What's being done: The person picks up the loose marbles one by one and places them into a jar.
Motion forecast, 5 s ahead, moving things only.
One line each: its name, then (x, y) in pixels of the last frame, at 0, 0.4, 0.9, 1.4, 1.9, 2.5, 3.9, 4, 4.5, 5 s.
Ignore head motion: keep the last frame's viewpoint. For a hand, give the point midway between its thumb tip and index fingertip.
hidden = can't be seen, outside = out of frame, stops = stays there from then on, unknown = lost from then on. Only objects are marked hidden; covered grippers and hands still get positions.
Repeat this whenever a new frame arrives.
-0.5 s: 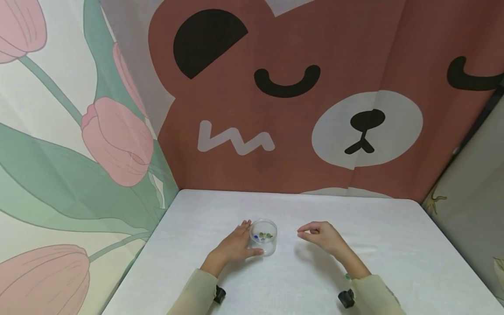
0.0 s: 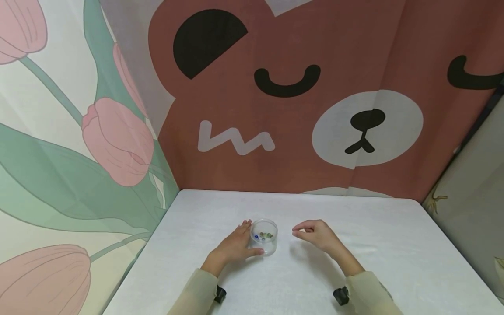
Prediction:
blue glass marble: (294, 231) (288, 229) (283, 227) (278, 226) (273, 225) (269, 225) (266, 229) (266, 229) (261, 236) (261, 236)
right hand: (295, 233) (289, 231) (284, 229) (278, 228) (274, 227) (269, 228) (266, 231) (267, 230) (267, 229) (277, 230)

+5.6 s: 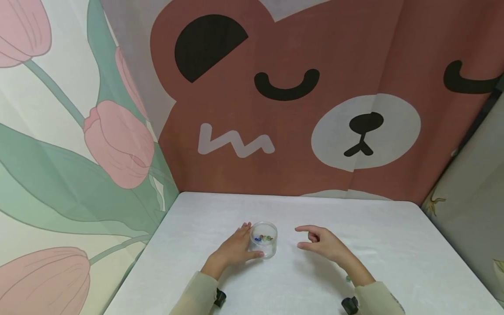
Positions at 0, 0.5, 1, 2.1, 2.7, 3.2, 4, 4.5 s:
blue glass marble: (352, 274) (352, 274) (352, 274) (352, 274) (352, 274) (353, 274) (344, 260) (337, 253)
right hand: (299, 238) (322, 245) (343, 256) (351, 275) (353, 278) (354, 278) (346, 262) (338, 256)

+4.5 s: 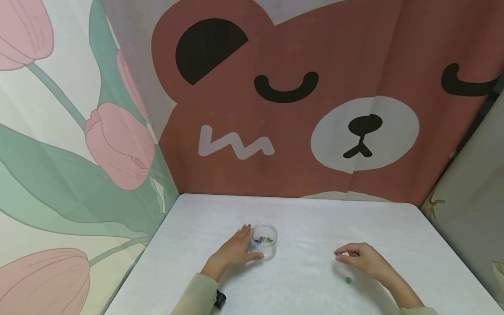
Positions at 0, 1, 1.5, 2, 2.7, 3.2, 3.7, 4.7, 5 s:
blue glass marble: (336, 255) (318, 247) (312, 243) (307, 241) (297, 239) (289, 236) (283, 234) (269, 232) (268, 232)
right hand: (338, 257) (319, 248) (314, 245) (308, 242) (299, 240) (291, 238) (284, 236) (269, 234) (269, 234)

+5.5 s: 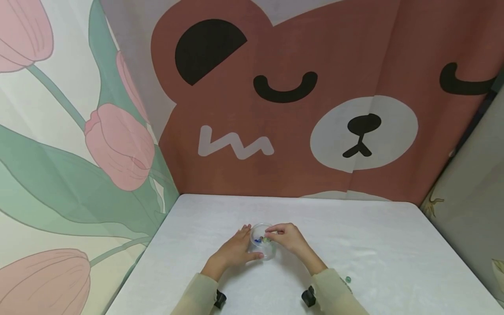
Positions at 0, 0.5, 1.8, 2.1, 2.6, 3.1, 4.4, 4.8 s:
right hand: (267, 234) (267, 233) (301, 243) (311, 246) (326, 252) (342, 265) (348, 281) (349, 281)

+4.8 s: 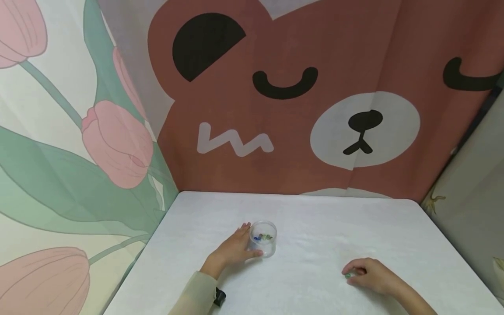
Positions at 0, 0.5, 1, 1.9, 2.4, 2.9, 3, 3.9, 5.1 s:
green glass marble: (348, 276) (345, 272) (337, 263) (321, 253) (310, 245) (302, 240) (300, 239) (288, 233) (271, 228)
right hand: (348, 279) (346, 275) (337, 266) (321, 254) (312, 247) (304, 242) (303, 241) (290, 236) (272, 229)

